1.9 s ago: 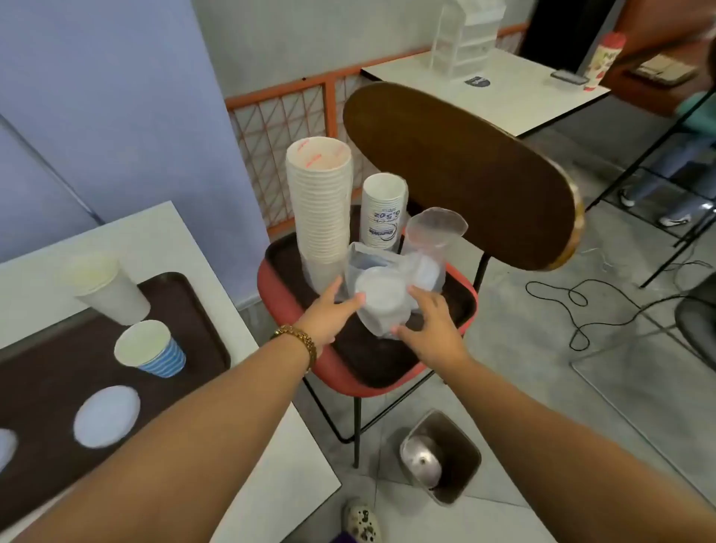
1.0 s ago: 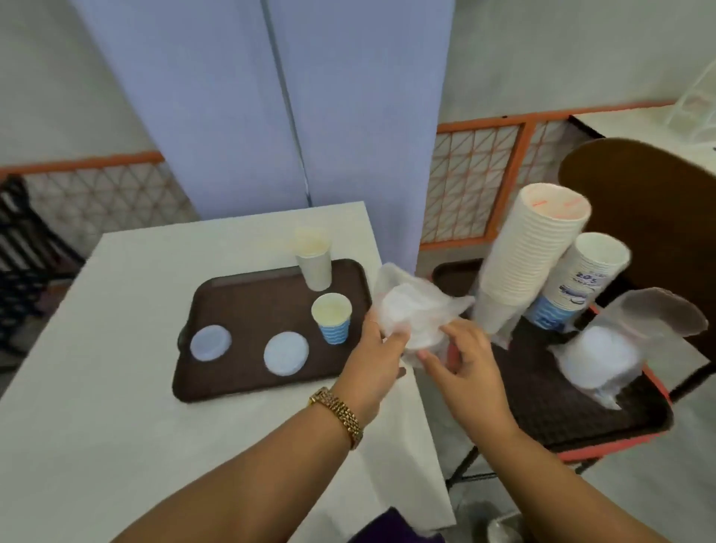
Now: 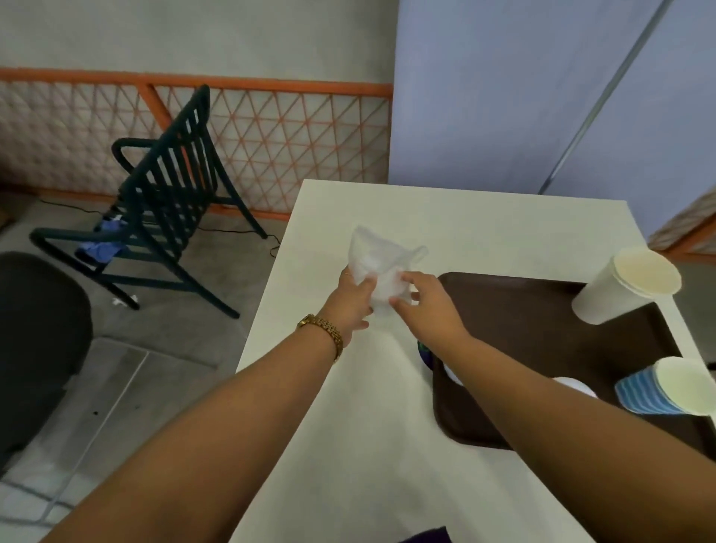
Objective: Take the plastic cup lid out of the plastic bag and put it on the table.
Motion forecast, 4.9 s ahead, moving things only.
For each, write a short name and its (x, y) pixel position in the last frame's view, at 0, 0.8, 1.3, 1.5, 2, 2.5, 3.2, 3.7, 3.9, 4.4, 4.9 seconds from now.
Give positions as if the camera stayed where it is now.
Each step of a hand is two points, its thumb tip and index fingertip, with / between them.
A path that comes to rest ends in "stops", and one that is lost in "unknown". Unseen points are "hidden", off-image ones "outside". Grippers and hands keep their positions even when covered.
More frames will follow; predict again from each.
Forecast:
clear bag of small white lids: outside outside outside outside outside outside outside (479, 393) (403, 378) (360, 356) (357, 346)
left hand: (376, 269)/(364, 265) (360, 309)/(342, 300) (642, 383)/(662, 379) outside outside outside outside (508, 377)/(502, 380) (406, 355)/(401, 356) (354, 345)/(353, 343) (394, 427)/(388, 415)
right hand: (392, 297)/(397, 273) (423, 318)/(425, 302) (673, 402)/(668, 395) outside outside outside outside (525, 397)/(537, 406) (432, 372)/(438, 377) (387, 369)/(394, 366) (456, 394)/(456, 380)

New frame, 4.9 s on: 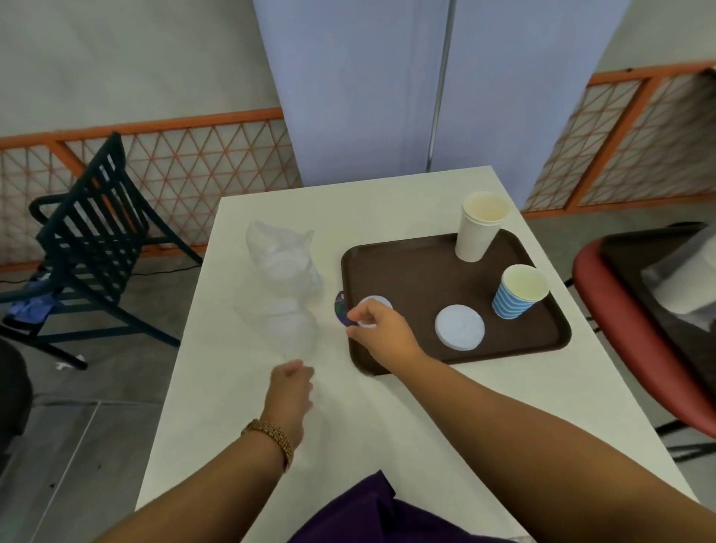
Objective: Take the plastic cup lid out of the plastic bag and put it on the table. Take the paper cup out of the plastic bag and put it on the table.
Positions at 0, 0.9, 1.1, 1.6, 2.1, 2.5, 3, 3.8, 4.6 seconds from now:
tall stack of white paper cups: (691, 280) (691, 280) (711, 236) (715, 227) (557, 220) (353, 290) (312, 346) (323, 373) (323, 373)
clear plastic sleeve with red print: (685, 278) (685, 278) (700, 238) (704, 229) (550, 220) (351, 288) (312, 344) (323, 373) (323, 373)
left hand: (309, 368)/(305, 363) outside/(689, 240) outside outside outside/(587, 173) (423, 357)/(327, 293) (358, 409)/(284, 366) (619, 383)/(598, 372) outside
right hand: (349, 326)/(349, 316) outside outside outside (616, 283)/(652, 212) (364, 399)/(386, 318) (324, 444)/(330, 374) (643, 374)/(631, 356) outside

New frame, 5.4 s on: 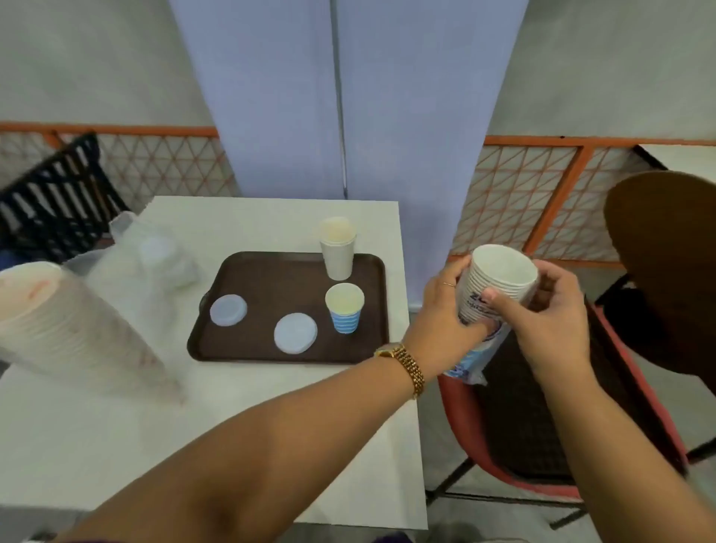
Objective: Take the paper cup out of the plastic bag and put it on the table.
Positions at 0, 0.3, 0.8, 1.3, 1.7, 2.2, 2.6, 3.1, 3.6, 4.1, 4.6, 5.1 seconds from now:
tall stack of white paper cups: (87, 336) (87, 336) (87, 336) (87, 336) (87, 336) (78, 331) (141, 337) (218, 369) (215, 384) stops
wrapped stack of blue striped cups: (490, 308) (314, 340) (16, 455) outside outside outside stops
clear plastic sleeve with red print: (87, 336) (87, 336) (87, 336) (87, 336) (87, 336) (79, 331) (144, 336) (222, 367) (216, 375) (187, 365) (159, 348) (179, 345)
left hand: (494, 323)/(471, 257) (306, 356)/(261, 298) (24, 481)/outside outside outside (99, 390)/(64, 339) (159, 386)/(138, 334) (225, 397)/(208, 336) (189, 335)/(194, 299) (186, 297)/(174, 261) (129, 181)/(118, 200) (113, 173)/(126, 192)
right hand: (480, 291)/(527, 263) (281, 334)/(318, 285) outside outside outside/(8, 371) (104, 359)/(139, 335) (153, 359)/(164, 333) (248, 364)/(258, 339) (221, 332)/(241, 314) (195, 240)/(180, 239) (193, 150)/(200, 143) (192, 262)/(203, 236)

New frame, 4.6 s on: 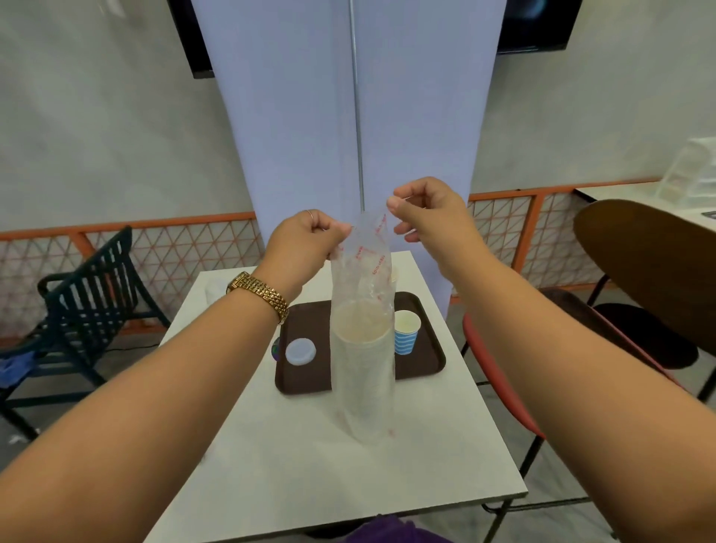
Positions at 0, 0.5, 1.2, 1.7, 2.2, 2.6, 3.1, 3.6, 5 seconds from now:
tall stack of white paper cups: (364, 369) (364, 369) (364, 369) (369, 351) (364, 364) (370, 387) (375, 348) (362, 321) (243, 375)
clear plastic sleeve with red print: (364, 325) (367, 326) (365, 318) (367, 307) (362, 336) (370, 394) (372, 357) (365, 332) (236, 365)
left hand: (347, 224)/(341, 235) (348, 219)/(349, 229) (349, 316)/(311, 257) (389, 390)/(359, 334) (382, 426)/(359, 378) (375, 462)/(372, 410) (386, 388)/(359, 340) (381, 339)/(354, 309) (274, 422)/(234, 393)
right hand: (391, 203)/(398, 198) (365, 274)/(365, 259) (397, 317)/(404, 262) (363, 380)/(371, 328) (361, 414)/(369, 362) (365, 445)/(364, 412) (370, 432)/(373, 398) (427, 372)/(386, 381) (185, 324)/(219, 302)

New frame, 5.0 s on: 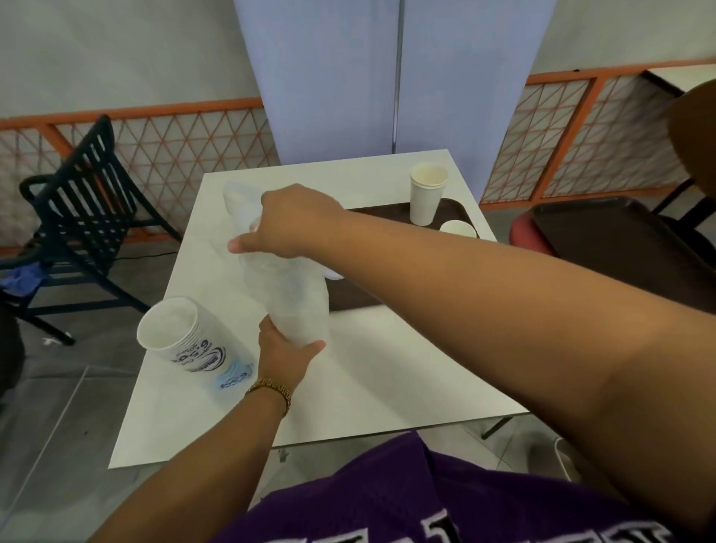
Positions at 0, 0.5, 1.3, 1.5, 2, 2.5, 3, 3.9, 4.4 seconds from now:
tall stack of white paper cups: (293, 297) (274, 271) (262, 270) (274, 269) stops
clear plastic sleeve with red print: (286, 286) (268, 254) (238, 177) (229, 110) outside (535, 167) (507, 270) (431, 346) (432, 361)
left hand: (325, 342)/(277, 312) (316, 307)/(248, 278) (285, 228)/(186, 187) (272, 187)/(148, 129) (326, 150)/(308, 112) (393, 166)/(386, 161) (366, 251)/(363, 260) (312, 354)/(302, 363) (422, 360)/(406, 327)
right hand: (228, 239)/(260, 210) (257, 228)/(272, 172) (261, 121)/(250, 118) (265, 0)/outside outside outside (692, 214)/(682, 229) (577, 313)/(578, 329) (489, 344)/(493, 310)

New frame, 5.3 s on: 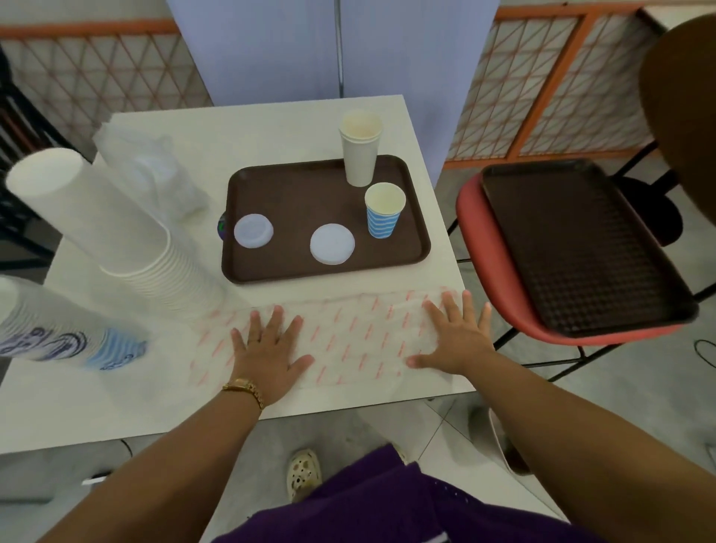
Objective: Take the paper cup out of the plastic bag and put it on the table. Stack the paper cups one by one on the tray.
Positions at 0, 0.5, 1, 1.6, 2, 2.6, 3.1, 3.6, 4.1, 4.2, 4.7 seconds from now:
tall stack of white paper cups: (117, 237) (117, 237) (117, 237) (109, 259) (109, 238) (124, 215) (130, 219) (129, 217) (122, 223) (128, 235) (138, 252)
white paper cup: (87, 210) (87, 210) (87, 210) (71, 191) (3, 131) (337, 57) (362, 82) (347, 125) (312, 108) stops
left hand: (308, 351)/(295, 312) (276, 308)/(243, 269) (165, 289)/(42, 271) (152, 268)/(43, 244) (150, 245)/(35, 213) (162, 209)/(90, 182) (164, 223)/(89, 201) (172, 216)/(87, 195) (163, 210)/(91, 177) (161, 213)/(84, 181) (165, 243)/(79, 216)
right hand: (405, 359)/(430, 299) (366, 295)/(372, 263) (138, 217)/(69, 204) (102, 197)/(40, 198) (5, 69)/outside (316, 102)/(360, 59) (340, 111)/(379, 88) (332, 119)/(362, 87) (97, 157)/outside (87, 177)/outside (109, 179)/(64, 178)

